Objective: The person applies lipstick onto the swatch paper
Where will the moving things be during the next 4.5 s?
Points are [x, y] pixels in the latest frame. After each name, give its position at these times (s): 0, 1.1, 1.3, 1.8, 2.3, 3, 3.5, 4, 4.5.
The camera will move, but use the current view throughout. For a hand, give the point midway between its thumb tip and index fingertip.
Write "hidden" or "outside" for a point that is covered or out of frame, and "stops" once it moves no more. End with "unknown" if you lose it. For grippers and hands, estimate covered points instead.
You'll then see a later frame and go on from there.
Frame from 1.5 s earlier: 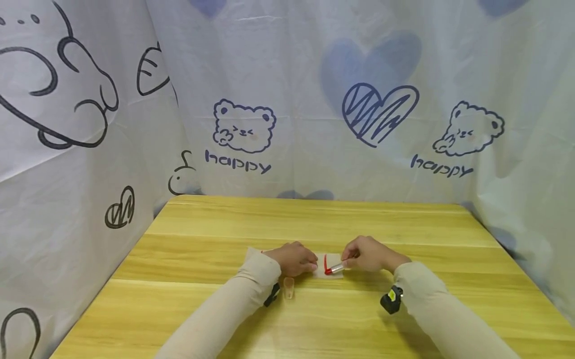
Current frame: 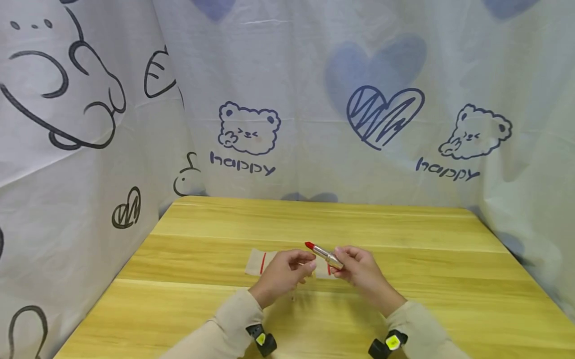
red lipstick in silver tube: [327, 256] [316, 259] [313, 260] [315, 260] [321, 262] [325, 265] [326, 264] [321, 263] [317, 269]
clear lipstick cap: [292, 291] [292, 291] [292, 291] [292, 291] [292, 291] [291, 290] [292, 291] [289, 274] [291, 273]
left hand: [314, 258] [310, 252] [303, 253] [302, 252] [297, 256] [294, 284] [296, 282] [297, 270] [300, 271]
right hand: [328, 249] [322, 251] [313, 255] [312, 261] [319, 261] [323, 264] [324, 263] [319, 261] [314, 265]

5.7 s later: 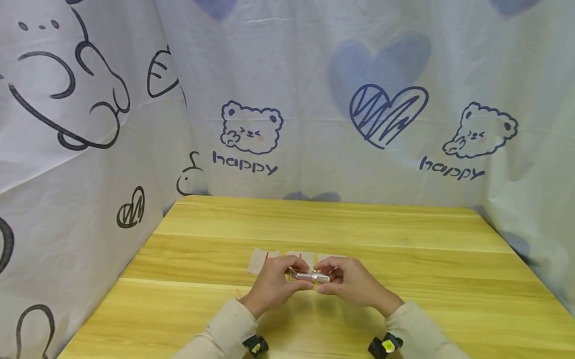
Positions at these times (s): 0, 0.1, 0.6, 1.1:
red lipstick in silver tube: [314, 277] [314, 276] [351, 244] [358, 246]
clear lipstick cap: [300, 275] [300, 276] [348, 232] [361, 235]
left hand: [308, 273] [307, 269] [275, 261] [265, 277]
right hand: [312, 273] [313, 273] [341, 242] [348, 247]

